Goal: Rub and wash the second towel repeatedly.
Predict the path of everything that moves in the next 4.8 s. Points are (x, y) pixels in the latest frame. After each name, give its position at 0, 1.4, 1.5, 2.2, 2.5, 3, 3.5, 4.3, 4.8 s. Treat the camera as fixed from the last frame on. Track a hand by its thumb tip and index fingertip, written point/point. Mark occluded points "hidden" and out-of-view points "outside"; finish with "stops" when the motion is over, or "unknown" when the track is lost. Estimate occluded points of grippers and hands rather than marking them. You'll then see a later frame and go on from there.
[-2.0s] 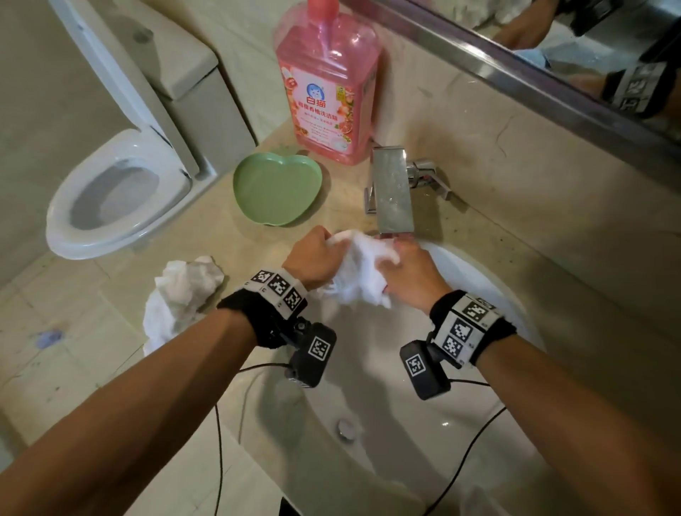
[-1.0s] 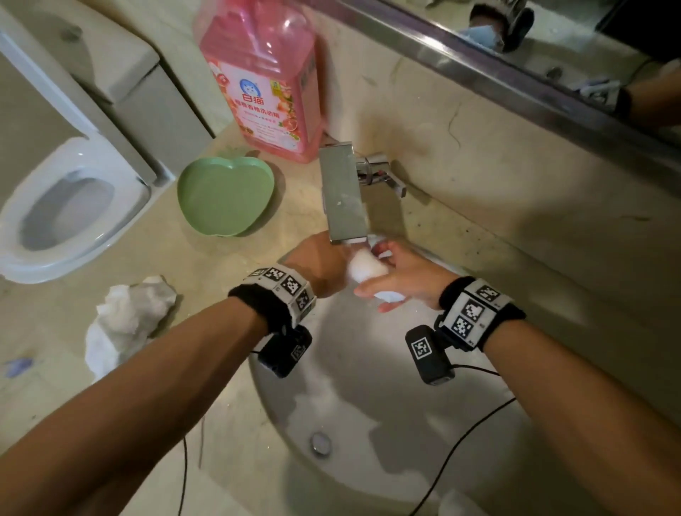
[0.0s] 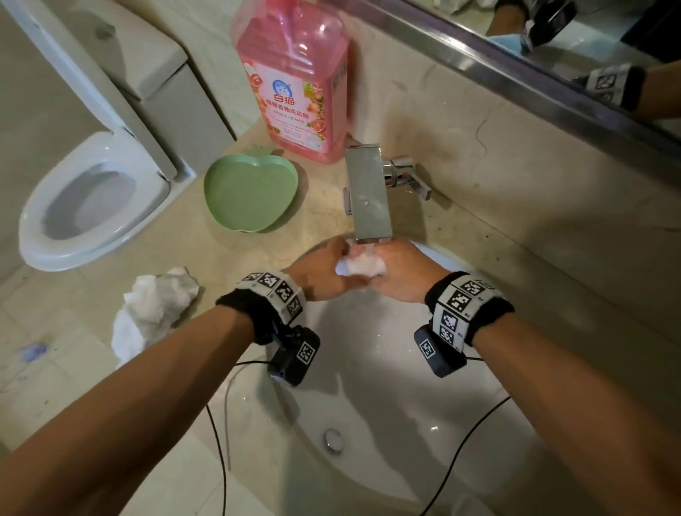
small white towel: (362, 266) (347, 265) (347, 265) (385, 266) (373, 267) (353, 263) (387, 260) (379, 266) (351, 266)
left hand: (367, 278)/(349, 252) (335, 238)/(341, 246) (333, 242)/(332, 251) (343, 272)/(366, 260) (352, 275)/(336, 243) (346, 287)/(332, 244) (371, 264)/(373, 250) (372, 265)/(371, 258) (340, 273)/(340, 232)
right hand: (364, 280)/(351, 255) (373, 281)/(370, 250) (381, 272)/(378, 254) (431, 260)/(409, 249) (405, 275)/(382, 264) (374, 263)/(372, 248) (379, 284)/(379, 235) (376, 277)/(377, 252) (349, 270)/(351, 259)

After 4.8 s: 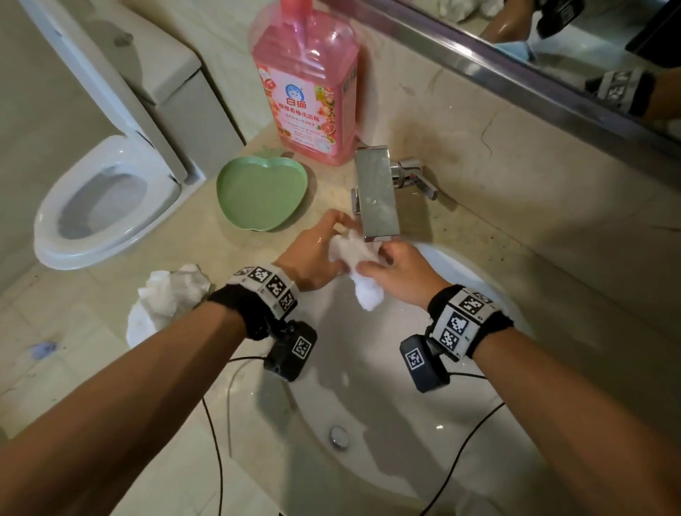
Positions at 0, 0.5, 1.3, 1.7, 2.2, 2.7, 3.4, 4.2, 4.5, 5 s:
small white towel: (359, 264) (362, 261) (379, 270) (376, 286) (410, 268) (355, 268) (373, 261) (369, 262) (360, 271) (381, 265)
left hand: (348, 271)/(348, 232) (350, 263)/(325, 244) (379, 261)/(368, 240) (358, 248)/(363, 245) (389, 239)/(386, 251) (348, 231)/(348, 253) (358, 263)/(365, 260) (361, 244)/(353, 247) (347, 275)/(345, 242) (367, 268)/(374, 239)
right hand: (356, 268)/(359, 258) (364, 263)/(365, 252) (365, 275)/(381, 249) (389, 260)/(389, 260) (427, 236)/(429, 247) (380, 257)/(375, 243) (367, 283)/(367, 243) (354, 276)/(366, 250) (379, 262)/(370, 248) (394, 288)/(400, 268)

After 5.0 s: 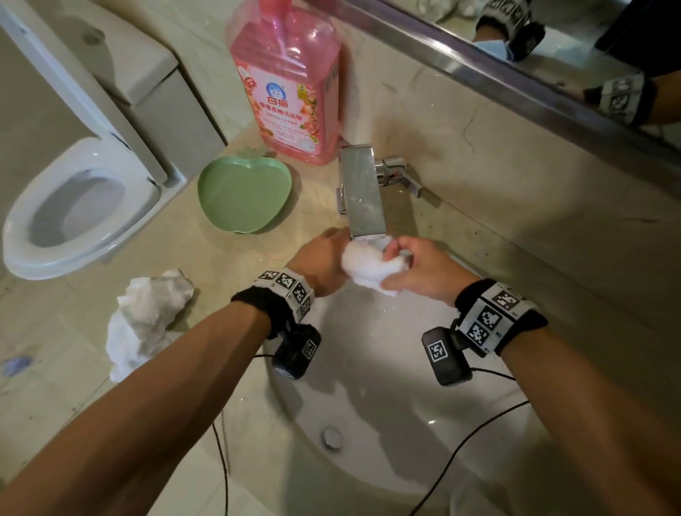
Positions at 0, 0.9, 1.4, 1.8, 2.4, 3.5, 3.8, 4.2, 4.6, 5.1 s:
small white towel: (369, 264) (372, 265) (353, 257) (347, 273) (373, 274) (361, 275) (368, 265) (360, 260) (361, 265) (367, 258)
left hand: (355, 267)/(361, 238) (366, 259)/(366, 248) (353, 278)/(342, 241) (341, 266)/(344, 244) (377, 273)/(372, 266) (316, 261)/(323, 254) (320, 255)/(341, 261) (359, 281)/(346, 245) (343, 268)/(349, 240) (348, 261)/(343, 256)
right hand: (383, 287)/(388, 266) (383, 271)/(375, 255) (352, 258)/(358, 245) (346, 254)/(350, 245) (373, 243)/(383, 241) (404, 266)/(383, 262) (407, 258)/(385, 256) (386, 261)/(375, 239) (354, 292)/(358, 250) (362, 272)/(365, 256)

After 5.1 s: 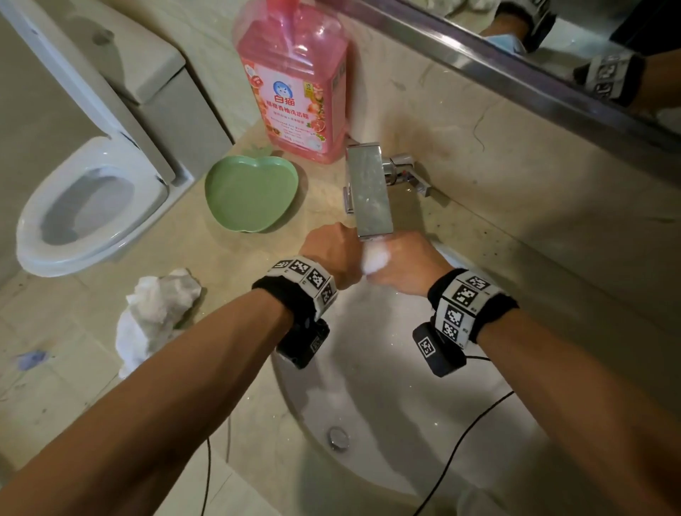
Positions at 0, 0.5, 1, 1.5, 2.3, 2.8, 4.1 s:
small white towel: (375, 257) (382, 260) (352, 261) (361, 265) (360, 258) (366, 258) (351, 259)
left hand: (355, 260)/(349, 255) (377, 262)/(371, 249) (342, 274)/(348, 233) (357, 270)/(346, 247) (346, 238)/(347, 250) (374, 287)/(370, 247) (337, 269)/(318, 251)
right hand: (370, 272)/(372, 255) (381, 271)/(379, 261) (346, 265)/(349, 254) (368, 269)/(364, 254) (337, 279)/(356, 252) (389, 258)/(372, 235) (361, 267)/(362, 257)

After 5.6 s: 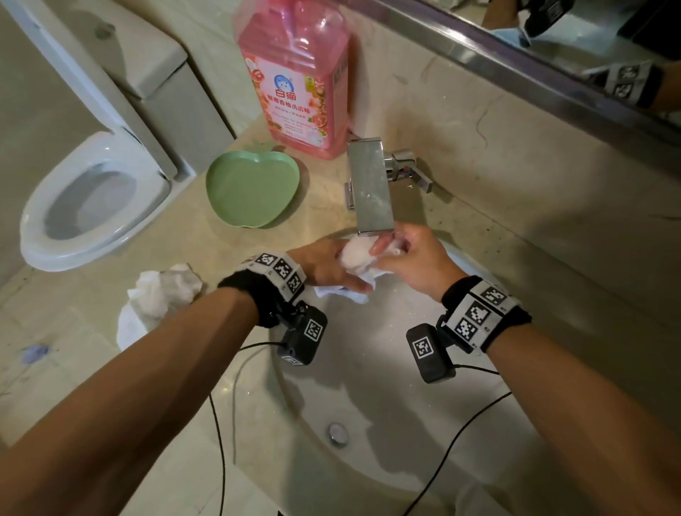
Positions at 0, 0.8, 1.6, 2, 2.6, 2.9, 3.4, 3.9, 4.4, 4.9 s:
small white towel: (360, 260) (367, 265) (380, 260) (376, 254) (355, 252) (372, 263) (371, 264) (356, 269) (360, 261) (369, 250)
left hand: (371, 288)/(370, 253) (354, 271)/(355, 247) (363, 260)/(358, 246) (380, 263)/(376, 252) (365, 271)/(348, 236) (371, 244)/(374, 243) (351, 257)/(347, 234) (312, 275)/(328, 263) (340, 266)/(337, 246) (374, 279)/(369, 248)
right hand: (375, 266)/(373, 251) (372, 279)/(368, 252) (370, 278)/(381, 268) (371, 270)/(372, 241) (355, 272)/(363, 237) (379, 263)/(382, 252) (399, 272)/(396, 237) (403, 252)/(376, 254) (378, 278)/(379, 237) (392, 247)/(391, 233)

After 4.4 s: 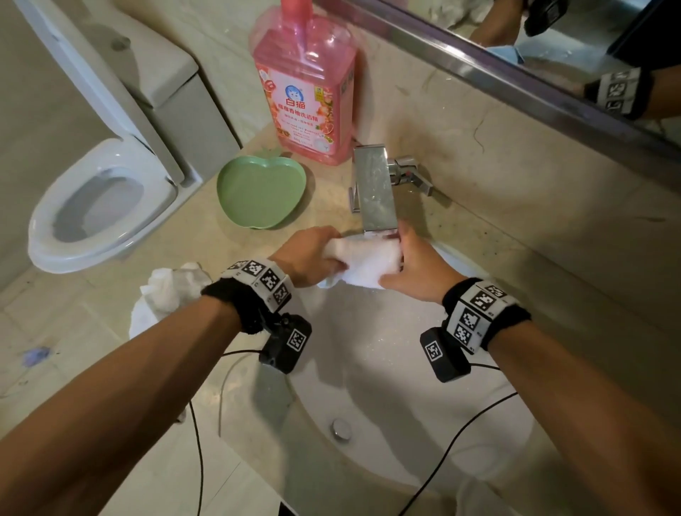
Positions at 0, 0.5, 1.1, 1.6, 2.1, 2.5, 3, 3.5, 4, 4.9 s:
small white towel: (364, 261) (373, 251) (377, 252) (384, 255) (359, 261) (365, 258) (374, 260) (371, 267) (376, 256) (383, 258)
left hand: (344, 266)/(342, 247) (376, 278)/(372, 250) (368, 251)/(359, 244) (379, 262)/(375, 252) (354, 271)/(341, 247) (362, 259)/(339, 245) (368, 236)/(358, 241) (371, 289)/(368, 248) (379, 283)/(375, 256) (375, 263)/(385, 237)
right hand: (381, 277)/(382, 238) (394, 247)/(394, 234) (362, 272)/(365, 243) (379, 267)/(378, 253) (372, 273)/(379, 264) (377, 257)/(392, 246) (360, 265)/(380, 234) (399, 258)/(384, 240) (395, 257)/(394, 236) (374, 279)/(380, 240)

